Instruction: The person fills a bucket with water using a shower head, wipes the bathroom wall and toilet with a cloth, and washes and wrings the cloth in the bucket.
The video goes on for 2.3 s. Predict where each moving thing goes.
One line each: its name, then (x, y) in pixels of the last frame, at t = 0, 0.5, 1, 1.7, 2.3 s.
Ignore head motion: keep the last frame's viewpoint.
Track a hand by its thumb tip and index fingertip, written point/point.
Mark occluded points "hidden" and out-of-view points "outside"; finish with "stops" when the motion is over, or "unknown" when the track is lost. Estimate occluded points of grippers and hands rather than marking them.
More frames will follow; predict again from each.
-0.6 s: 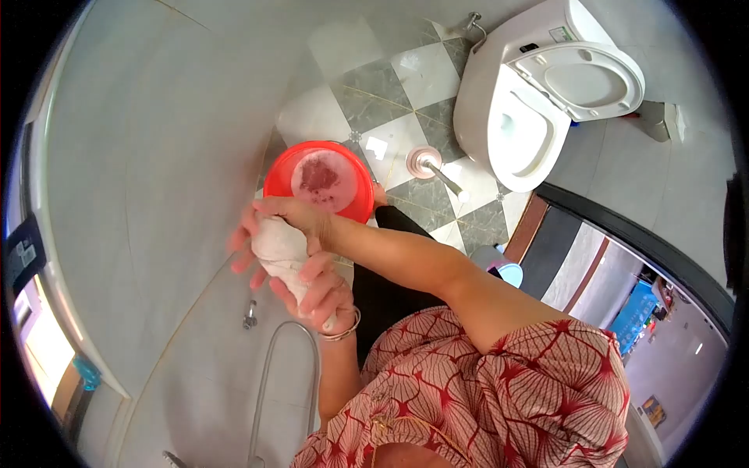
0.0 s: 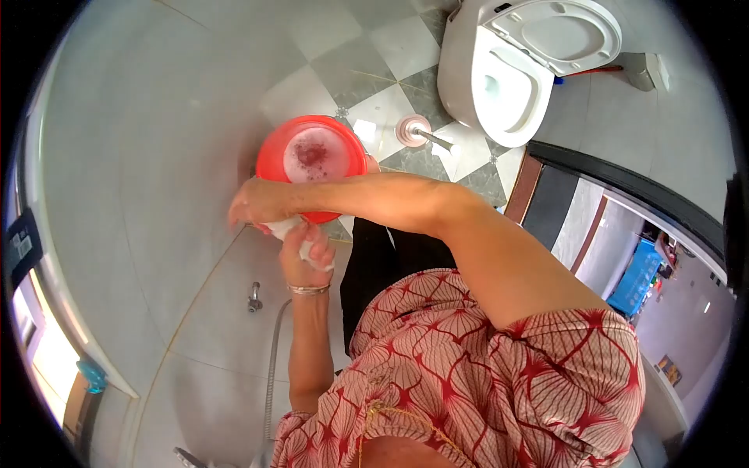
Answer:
white cloth: (290, 232) (288, 225) (360, 216) (614, 203) (638, 201)
left hand: (300, 226)/(302, 227) (318, 208)/(314, 210) (352, 240)/(337, 223) (609, 215)/(612, 207) (644, 196)/(639, 192)
right hand: (240, 220)/(241, 228) (266, 207)/(263, 209) (371, 199)/(359, 186) (617, 222)/(606, 219) (637, 209)/(633, 205)

